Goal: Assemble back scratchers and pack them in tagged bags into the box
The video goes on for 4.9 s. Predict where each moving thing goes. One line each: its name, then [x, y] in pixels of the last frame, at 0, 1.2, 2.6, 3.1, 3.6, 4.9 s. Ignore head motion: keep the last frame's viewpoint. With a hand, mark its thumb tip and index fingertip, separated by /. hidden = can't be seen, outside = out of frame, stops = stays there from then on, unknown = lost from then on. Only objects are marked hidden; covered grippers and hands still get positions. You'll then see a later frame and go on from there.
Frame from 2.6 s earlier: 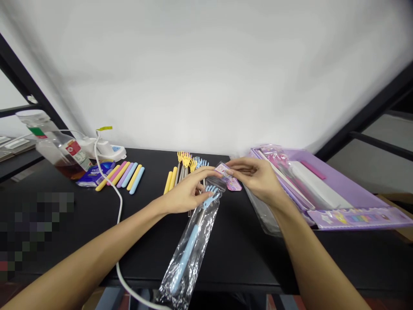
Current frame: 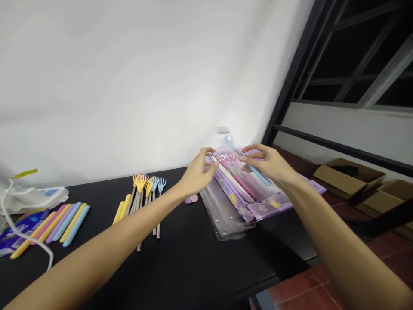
blue back scratcher in clear bag: [248, 165] [250, 177] [232, 183] stops
blue claw on telescopic metal rod: [159, 205] [159, 205] [156, 208] [168, 193] [162, 190] [171, 185]
light blue handle: [76, 226] [76, 226] [76, 226] [76, 226] [78, 219] [135, 198]
left hand: [218, 163]/[216, 155] [241, 179]/[235, 181] [141, 196]/[139, 197] [122, 206]/[128, 200] [117, 206]/[123, 200] [135, 201]/[149, 188]
right hand: [237, 160]/[242, 154] [248, 170]/[249, 168] [163, 208]/[165, 199] [170, 195]/[173, 175] [162, 189]/[165, 188] [177, 168]/[177, 180]

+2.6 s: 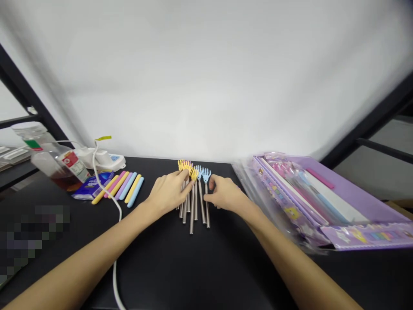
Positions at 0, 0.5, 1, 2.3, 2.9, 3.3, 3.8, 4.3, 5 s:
blue claw on telescopic metal rod: [206, 196] [221, 185] [221, 181] [239, 178] [243, 178] [245, 177] [237, 185] [223, 178] [222, 183]
light blue handle: [136, 192] [136, 192] [138, 186] [195, 181] [196, 180] [195, 182] [202, 188] [191, 179] [195, 185]
left hand: [191, 180]/[187, 181] [172, 184]/[175, 180] [166, 183]/[171, 179] [189, 184]/[203, 175] [196, 184]/[200, 178] [196, 185]/[198, 178] [206, 191]/[205, 186] [191, 179]/[190, 177] [200, 189]/[197, 190]
right hand: [209, 198]/[211, 189] [219, 187]/[221, 168] [215, 179]/[215, 179] [237, 162]/[238, 174] [245, 158]/[243, 176] [243, 156]/[241, 180] [217, 169]/[221, 191] [226, 175]/[227, 173] [219, 183]/[217, 186]

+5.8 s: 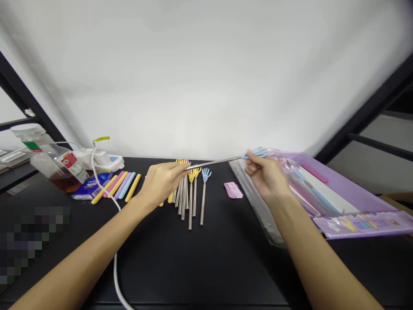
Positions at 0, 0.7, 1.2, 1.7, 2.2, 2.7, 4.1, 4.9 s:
blue claw on telescopic metal rod: [226, 160] [241, 160] [243, 163] [234, 163] [239, 163] [222, 169] [243, 166] [247, 161]
light blue handle: [162, 175] [137, 169] [124, 168] [134, 168] [142, 172] hidden [128, 175] [144, 160]
left hand: [187, 170]/[187, 167] [177, 165]/[177, 167] [173, 166]/[178, 169] [178, 166]/[178, 163] [184, 170]/[182, 165] [196, 176]/[187, 175] [193, 168]/[194, 169] [182, 162]/[181, 162]
right hand: [247, 147]/[256, 158] [288, 150]/[280, 155] [326, 150]/[308, 158] [292, 153]/[288, 157] [276, 149]/[273, 157] [229, 158]/[233, 175] [334, 153]/[322, 164] [318, 155]/[307, 164]

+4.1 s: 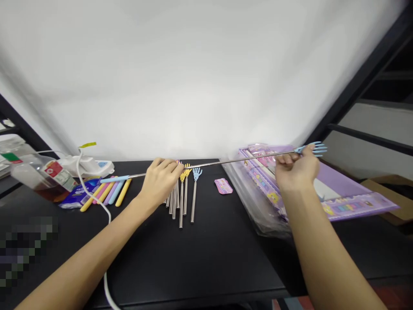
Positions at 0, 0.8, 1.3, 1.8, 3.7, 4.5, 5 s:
blue claw on telescopic metal rod: [230, 162] [232, 157] [226, 157] [210, 165] [227, 158] [220, 161] [219, 170]
light blue handle: [115, 179] [130, 163] [181, 167] hidden [119, 167] [188, 171] [194, 180]
left hand: [181, 168]/[183, 169] [169, 163]/[169, 163] [177, 170]/[174, 168] [190, 175]/[190, 169] [171, 163]/[176, 162] [188, 172]/[182, 173] [197, 182]/[194, 182]
right hand: [312, 144]/[302, 155] [299, 147]/[288, 156] [257, 135]/[257, 156] [208, 157]/[207, 167] [285, 135]/[276, 157] [230, 150]/[238, 164] [213, 170]/[215, 175]

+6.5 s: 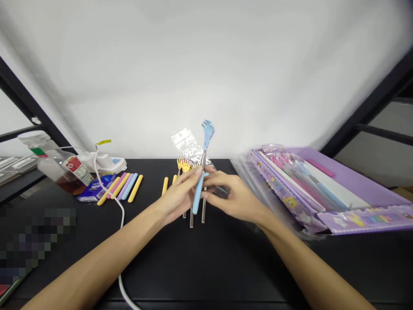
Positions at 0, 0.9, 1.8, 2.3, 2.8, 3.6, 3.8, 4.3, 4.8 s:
blue claw on telescopic metal rod: [206, 143] [199, 176] [202, 180] [201, 175] [202, 176] [189, 173] [189, 172] [172, 151] [177, 147]
light blue handle: [198, 193] [236, 183] [238, 181] [240, 178] [240, 178] [223, 197] [215, 205] [200, 176] [198, 179]
long clear plastic bag: [192, 150] [170, 167] [174, 169] [176, 170] [173, 170] [182, 173] [186, 173] [181, 162] [189, 168]
left hand: [204, 169]/[216, 173] [184, 162]/[175, 150] [183, 160]/[173, 152] [180, 158]/[175, 152] [188, 165]/[182, 153] [198, 172]/[188, 154] [202, 173]/[195, 157] [204, 177]/[198, 160] [206, 181]/[201, 169]
right hand: [203, 194]/[197, 191] [227, 186]/[225, 186] [228, 183]/[226, 183] [230, 180]/[227, 178] [230, 180]/[228, 178] [208, 198]/[221, 192] [204, 209]/[211, 195] [208, 195]/[219, 190] [219, 209]/[213, 205]

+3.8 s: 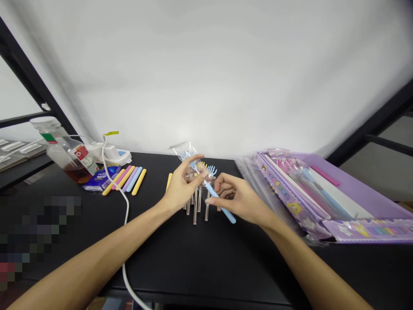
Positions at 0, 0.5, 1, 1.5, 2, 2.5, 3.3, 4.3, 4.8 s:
blue claw on telescopic metal rod: [196, 169] [180, 147] [186, 144] [196, 141] [204, 154] [199, 175] [212, 196] [213, 209] [213, 210]
light blue handle: [221, 203] [207, 174] [205, 177] [210, 178] [213, 196] [218, 217] [223, 255] [221, 274] [221, 275]
long clear plastic bag: [192, 170] [188, 159] [197, 165] [200, 156] [208, 175] [209, 198] [218, 235] [216, 244] [216, 244]
left hand: [209, 171]/[202, 155] [211, 175]/[205, 158] [213, 179]/[208, 168] [212, 179]/[217, 179] [212, 180]/[212, 160] [200, 166]/[193, 156] [213, 185]/[213, 166] [216, 198]/[214, 160] [217, 199]/[213, 176]
right hand: [209, 206]/[216, 193] [214, 193]/[225, 190] [225, 207]/[218, 203] [213, 195]/[217, 184] [213, 208]/[221, 205] [222, 232]/[233, 226] [237, 185]/[245, 184] [238, 190]/[242, 186] [240, 185]/[243, 182]

